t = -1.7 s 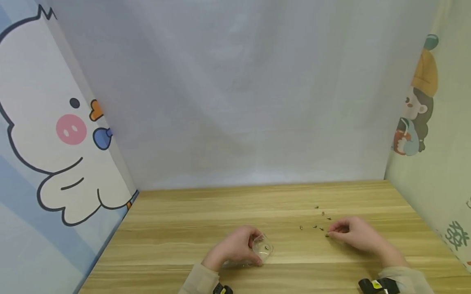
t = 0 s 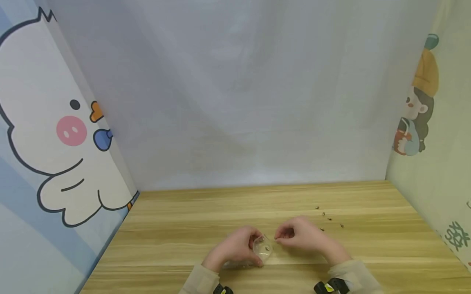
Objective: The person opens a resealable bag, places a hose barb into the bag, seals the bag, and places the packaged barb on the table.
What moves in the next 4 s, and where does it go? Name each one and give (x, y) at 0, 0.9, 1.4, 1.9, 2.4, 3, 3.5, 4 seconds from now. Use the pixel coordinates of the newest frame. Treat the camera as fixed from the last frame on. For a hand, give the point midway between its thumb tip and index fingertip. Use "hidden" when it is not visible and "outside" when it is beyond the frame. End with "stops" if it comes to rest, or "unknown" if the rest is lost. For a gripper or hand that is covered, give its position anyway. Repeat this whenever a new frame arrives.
right hand: (272, 236) (267, 238) (296, 228) (316, 229) stops

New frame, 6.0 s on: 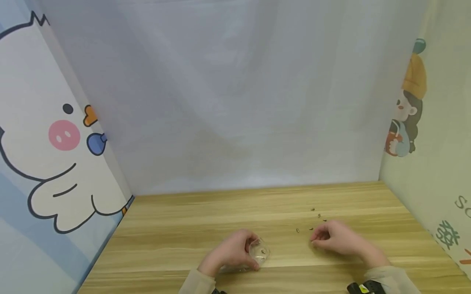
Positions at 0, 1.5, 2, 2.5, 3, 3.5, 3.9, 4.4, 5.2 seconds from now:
small dark metal hose barb: (311, 243) (259, 249) (259, 247) hidden hidden hidden hidden hidden hidden
right hand: (304, 238) (255, 242) (255, 241) (260, 240) (276, 234) (299, 225) (321, 217) (327, 221) (327, 221)

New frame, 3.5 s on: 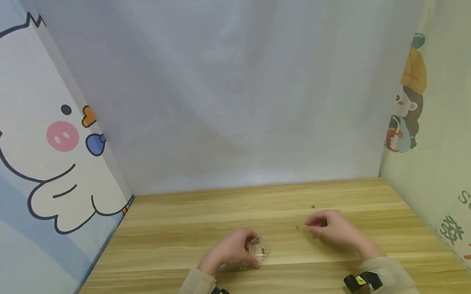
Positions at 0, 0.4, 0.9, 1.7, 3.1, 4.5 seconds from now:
small dark metal hose barb: (337, 223) (337, 223) (337, 223) (336, 223) (336, 224) (326, 224)
right hand: (299, 223) (321, 215) (327, 218) (327, 219) (327, 219) (318, 220)

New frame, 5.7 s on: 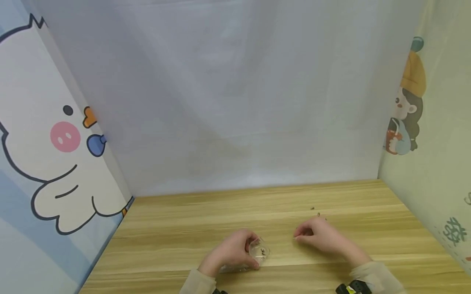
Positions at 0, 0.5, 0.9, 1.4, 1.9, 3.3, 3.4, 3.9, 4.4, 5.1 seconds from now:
small dark metal hose barb: (294, 238) (282, 243) (269, 245) (261, 249) (258, 250) hidden hidden hidden hidden hidden
right hand: (288, 233) (277, 238) (265, 240) (257, 244) (255, 245) (262, 242) (263, 242) (280, 232) (299, 224) (309, 223)

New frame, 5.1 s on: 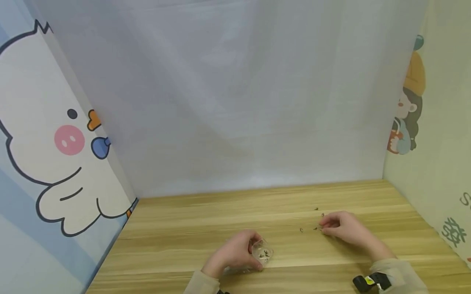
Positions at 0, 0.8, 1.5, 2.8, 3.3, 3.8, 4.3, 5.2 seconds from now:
small dark metal hose barb: (322, 229) (322, 230) (322, 230) (318, 229) (302, 234) (295, 238) (277, 244) (260, 252)
right hand: (313, 224) (313, 226) (314, 226) (311, 225) (296, 230) (289, 234) (272, 240) (257, 247)

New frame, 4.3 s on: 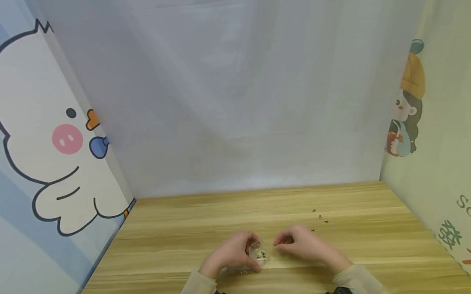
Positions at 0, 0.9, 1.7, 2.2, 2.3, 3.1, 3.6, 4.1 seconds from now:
small dark metal hose barb: (274, 246) (257, 254) (259, 252) hidden hidden hidden hidden hidden
right hand: (270, 242) (254, 249) (257, 248) (263, 245) (265, 243) (289, 227) (300, 221) (305, 221)

